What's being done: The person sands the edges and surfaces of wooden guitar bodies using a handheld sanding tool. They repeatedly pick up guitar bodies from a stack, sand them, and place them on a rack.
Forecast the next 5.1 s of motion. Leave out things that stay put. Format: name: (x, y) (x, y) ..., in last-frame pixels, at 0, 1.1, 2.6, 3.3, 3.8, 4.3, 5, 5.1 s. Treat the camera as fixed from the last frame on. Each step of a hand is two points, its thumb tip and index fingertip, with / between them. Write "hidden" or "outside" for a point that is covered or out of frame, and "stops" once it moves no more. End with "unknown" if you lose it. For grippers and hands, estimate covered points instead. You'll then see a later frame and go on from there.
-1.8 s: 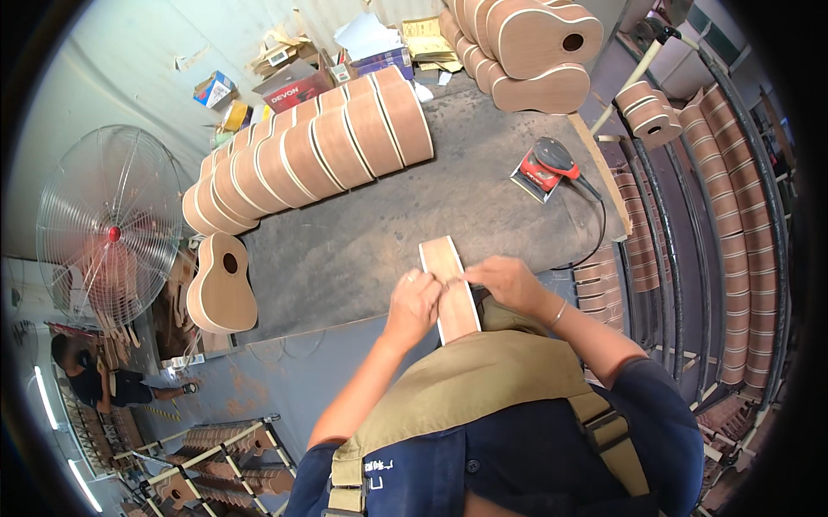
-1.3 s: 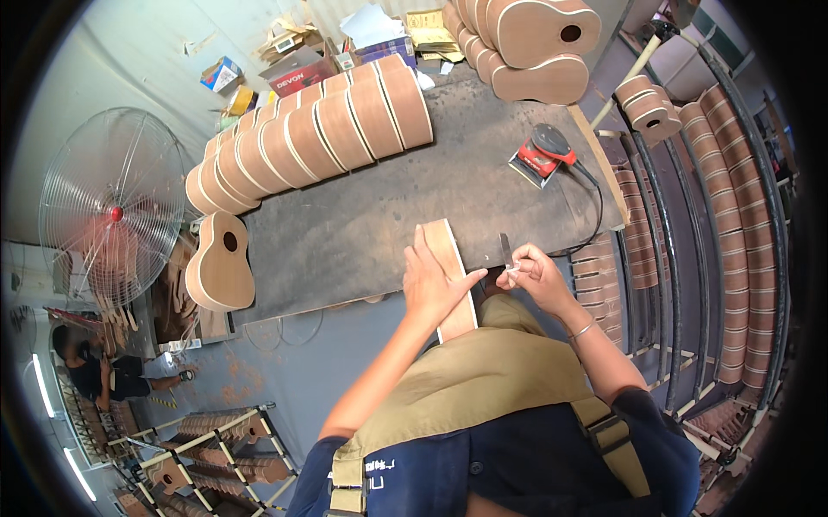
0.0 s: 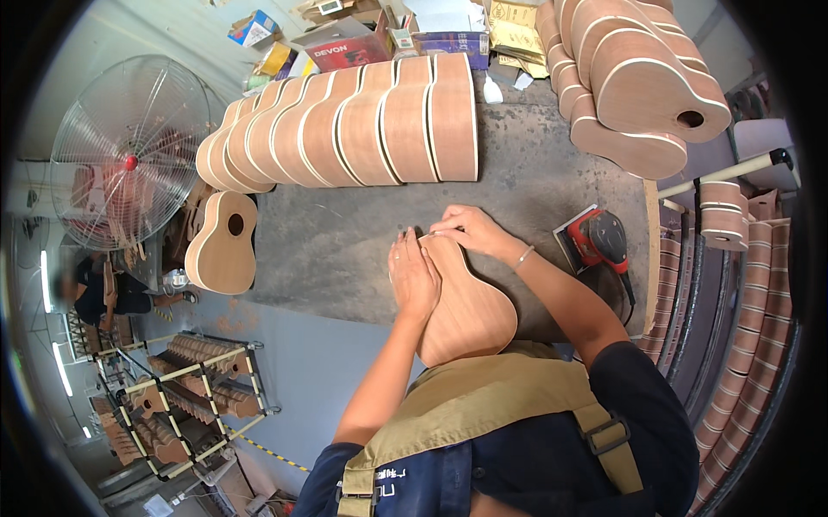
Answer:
wooden guitar body: (458, 302) (452, 299) (476, 290) (474, 287) (461, 321) (473, 318) stops
thin metal scraper blade: (430, 234) (452, 370) (483, 322) (512, 358) (568, 348) (479, 240) (494, 290) (512, 299)
left hand: (424, 251)/(410, 231) (456, 239)/(446, 223) (469, 306)/(435, 281) (434, 346)/(436, 317) (420, 273)/(412, 246) (458, 281)/(439, 250) (458, 277)/(435, 246) (457, 274)/(435, 243)
right hand: (443, 235)/(434, 230) (455, 370)/(450, 361) (482, 328)/(484, 317) (516, 365)/(508, 354) (556, 349)/(557, 341) (486, 243)/(477, 238) (500, 296)/(494, 290) (516, 307)/(511, 300)

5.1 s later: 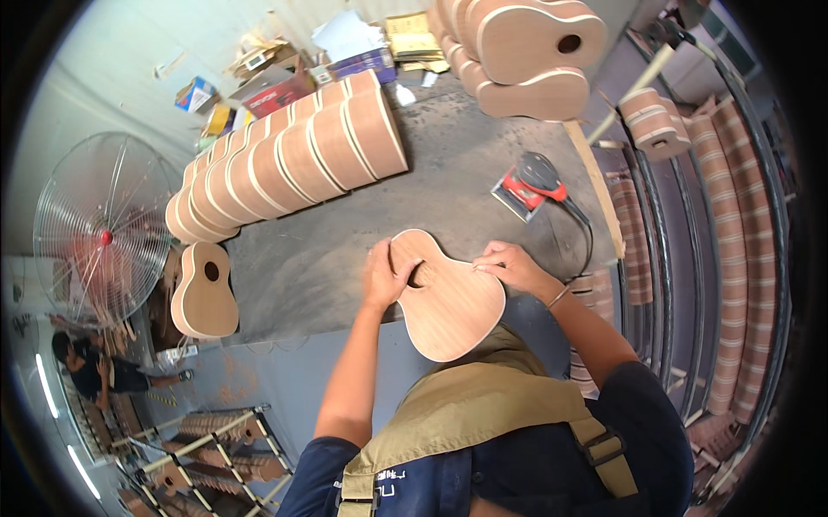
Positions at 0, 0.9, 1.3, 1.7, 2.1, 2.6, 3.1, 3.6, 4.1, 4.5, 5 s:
wooden guitar body: (445, 297) (451, 290) (452, 290) (444, 266) (445, 268) (443, 266) (441, 260) (666, 190) (662, 143) (671, 163) (671, 163)
thin metal scraper blade: (475, 265) (457, 229) (509, 297) (486, 218) (488, 270) (492, 311) (494, 345) (577, 327) (597, 343) (593, 331) (545, 319)
left hand: (418, 260)/(390, 239) (419, 296)/(421, 266) (421, 294)/(423, 264) (423, 278)/(414, 249) (423, 279)/(414, 250) (425, 274)/(414, 245) (408, 307)/(404, 302) (615, 212)/(597, 171) (654, 158)/(654, 128) (646, 169)/(636, 133) (304, 282)/(265, 290)
right hand: (481, 271)/(475, 267) (462, 233)/(456, 229) (508, 302)/(507, 294) (491, 222)/(488, 216) (487, 275)/(487, 266) (440, 348)/(437, 344) (489, 347)/(485, 341) (574, 324)/(572, 320) (593, 338)/(595, 334) (588, 327)/(589, 325) (539, 323)/(543, 318)

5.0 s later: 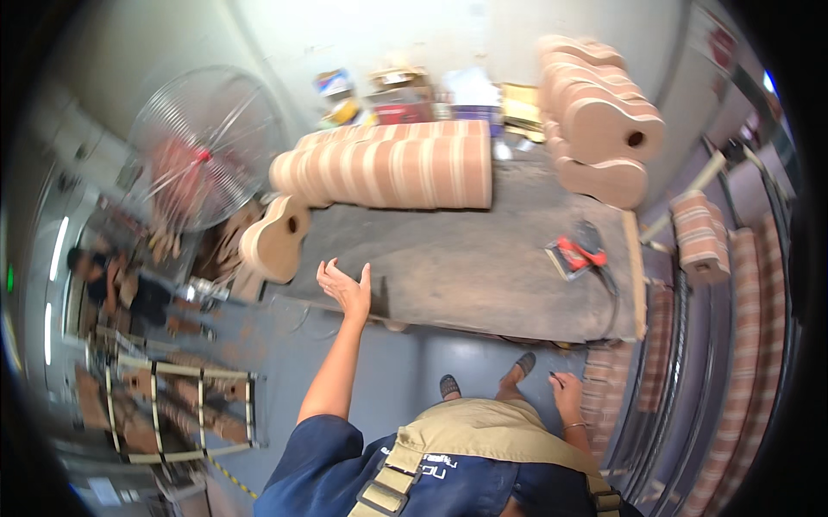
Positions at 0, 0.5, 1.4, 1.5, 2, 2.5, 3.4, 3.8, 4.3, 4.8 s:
wooden guitar body: (274, 239) (272, 247) (464, 332) (468, 332) (488, 311) (489, 324) (488, 305) (489, 309) (488, 320) (489, 316)
thin metal scraper blade: (556, 379) (544, 374) (508, 315) (513, 314) (513, 282) (481, 283) (471, 332) (468, 325) (494, 282) (496, 275)
left hand: (367, 267)/(332, 258) (279, 274)/(257, 275) (479, 318)/(459, 293) (484, 317)/(463, 293) (469, 357)/(481, 346) (468, 283)/(470, 280) (453, 333)/(456, 331) (454, 327)/(454, 327) (482, 281)/(479, 281) (483, 275)/(481, 275)
right hand: (550, 380)/(554, 377) (541, 376)/(543, 375) (510, 325)/(510, 321) (514, 324)/(514, 319) (518, 286)/(518, 283) (491, 283)/(491, 281) (499, 331)/(491, 333) (495, 334)/(488, 329) (512, 280)/(506, 277) (514, 274)/(509, 271)

